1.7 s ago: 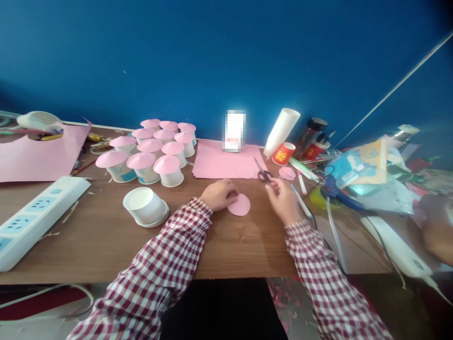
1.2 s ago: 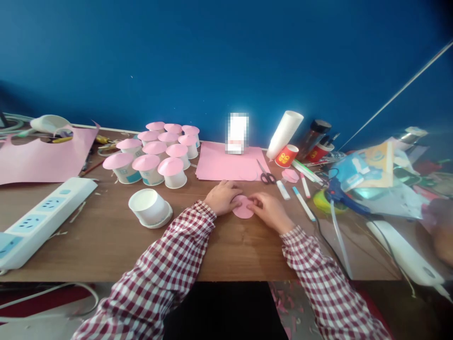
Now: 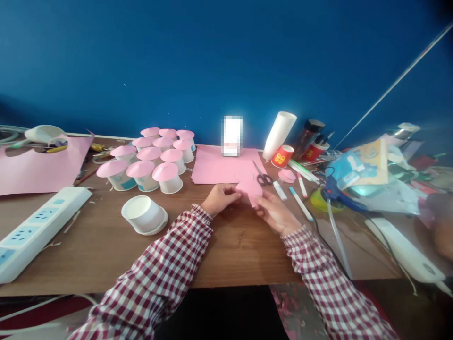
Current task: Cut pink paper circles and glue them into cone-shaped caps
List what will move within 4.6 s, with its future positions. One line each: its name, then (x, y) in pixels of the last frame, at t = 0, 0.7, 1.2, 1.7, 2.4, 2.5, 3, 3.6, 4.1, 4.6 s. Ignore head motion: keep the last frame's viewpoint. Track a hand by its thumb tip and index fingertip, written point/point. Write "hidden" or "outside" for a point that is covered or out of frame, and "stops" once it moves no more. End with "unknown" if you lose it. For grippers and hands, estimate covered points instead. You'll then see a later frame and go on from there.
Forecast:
left hand: (245, 195)/(244, 195) (249, 194)/(248, 196) (249, 194)/(248, 195) (251, 195)/(250, 194) (249, 194)/(244, 180) (249, 194)/(244, 180) (246, 191)/(240, 177) stops
right hand: (254, 197)/(252, 195) (255, 193)/(255, 195) (255, 191)/(256, 197) (254, 191)/(256, 197) (250, 196)/(247, 189) (250, 196)/(247, 189) (248, 198)/(245, 193) (245, 200)/(242, 196) (248, 198)/(243, 193) (249, 197)/(245, 195)

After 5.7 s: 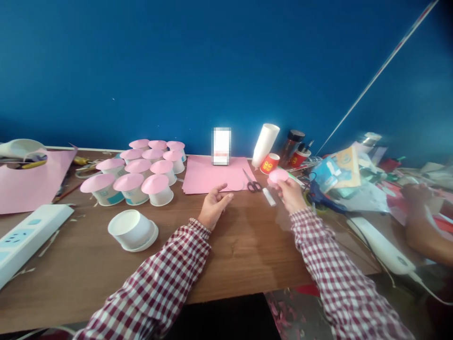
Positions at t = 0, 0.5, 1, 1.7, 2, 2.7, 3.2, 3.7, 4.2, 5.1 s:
pink paper circle cap: hidden hidden hidden hidden (234, 185) (228, 196) (231, 213) stops
white glue stick: (269, 196) (269, 196) (269, 196) (269, 196) (269, 196) (269, 196) (269, 193) (244, 206) (232, 217) (241, 209)
left hand: (233, 193)/(227, 184) (222, 186)/(219, 182) (219, 186)/(216, 183) (221, 186)/(219, 184) (222, 186)/(220, 181) (225, 192)/(221, 185) (227, 204)/(225, 203) (225, 208)/(231, 206) stops

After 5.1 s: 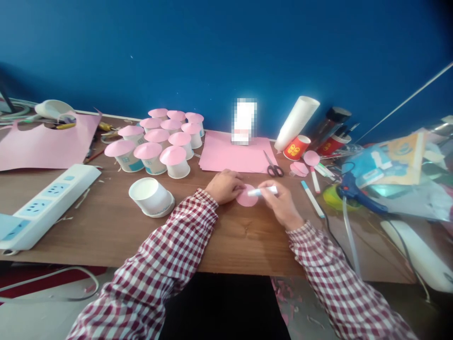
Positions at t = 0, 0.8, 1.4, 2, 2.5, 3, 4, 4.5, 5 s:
white glue stick: (263, 192) (256, 192) (251, 195) (250, 194) (260, 188) (252, 193) (254, 194) (254, 193) (251, 193)
right hand: (262, 188)/(261, 190) (250, 197)/(250, 197) (247, 197)/(244, 197) (246, 198)/(242, 194) (260, 187)/(257, 189) (247, 196)/(247, 197) (251, 195)/(251, 200) (249, 196)/(246, 195) (248, 196)/(247, 195)

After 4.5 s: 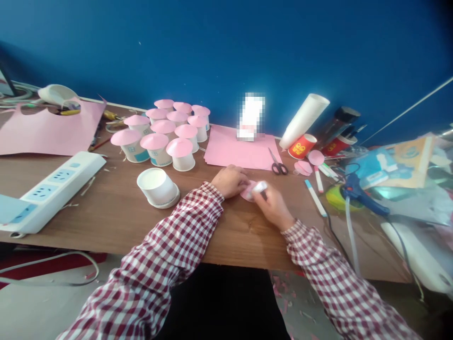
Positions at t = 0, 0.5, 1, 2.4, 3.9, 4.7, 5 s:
pink paper circle cap: (248, 192) (247, 191) (252, 192) (252, 189) (264, 173) stops
white glue stick: (259, 188) (255, 188) (280, 177) (298, 192) stops
left hand: (247, 185)/(250, 184) (247, 186)/(250, 184) (247, 186)/(252, 177) (247, 181)/(251, 175) (258, 176)/(256, 177) (261, 177)/(258, 179) (262, 178)/(258, 179)
right hand: (254, 191)/(251, 190) (253, 191)/(252, 190) (278, 180)/(280, 173) (259, 186)/(260, 186) (271, 181)/(269, 180) stops

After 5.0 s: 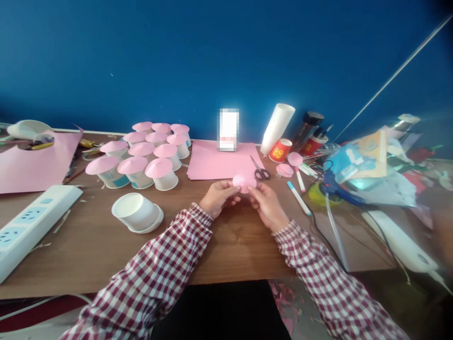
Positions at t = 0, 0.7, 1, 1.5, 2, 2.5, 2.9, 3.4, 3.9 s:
pink paper circle cap: (244, 183) (244, 181) (241, 185) (244, 181) (245, 182) (249, 182) (254, 179) (295, 166) (294, 159)
left hand: (242, 187)/(240, 189) (244, 189)/(239, 175) (243, 187)/(236, 170) (245, 190)/(238, 171) (243, 186)/(237, 172) (245, 191)/(239, 172) (247, 194)/(245, 171) (241, 184)/(240, 174) (237, 179)/(237, 173)
right hand: (249, 187)/(251, 188) (246, 189)/(244, 189) (244, 193)/(241, 193) (246, 191)/(243, 190) (247, 191)/(244, 192) (248, 190)/(247, 191) (254, 192)/(252, 187) (291, 174)/(291, 175) (293, 170)/(293, 167)

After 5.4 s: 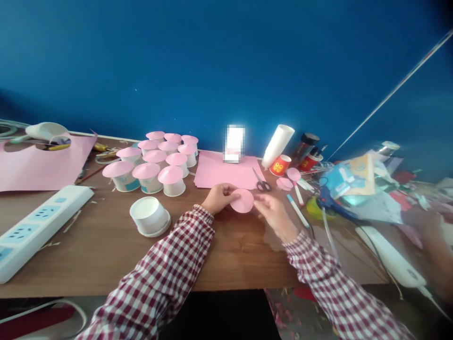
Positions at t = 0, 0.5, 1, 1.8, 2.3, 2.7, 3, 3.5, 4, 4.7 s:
pink paper circle cap: (242, 200) (238, 212) (238, 214) (239, 214) (237, 215) stops
white glue stick: hidden (270, 208) (257, 213) (266, 201) (247, 209) (242, 211) (240, 213) stops
left hand: (242, 196)/(240, 191) (239, 206)/(241, 201) (235, 207)/(239, 206) (232, 218)/(239, 207) (235, 210)/(241, 210) (236, 210)/(239, 211) (235, 209)/(240, 212) (230, 209)/(235, 213) stops
right hand: (255, 202)/(253, 198) (268, 208)/(269, 207) (255, 214)/(257, 209) (269, 198)/(266, 198) (246, 210)/(244, 207) (241, 214)/(239, 210) (238, 216)/(237, 212) (236, 217)/(233, 214) (236, 216)/(235, 216) (236, 217)/(234, 212)

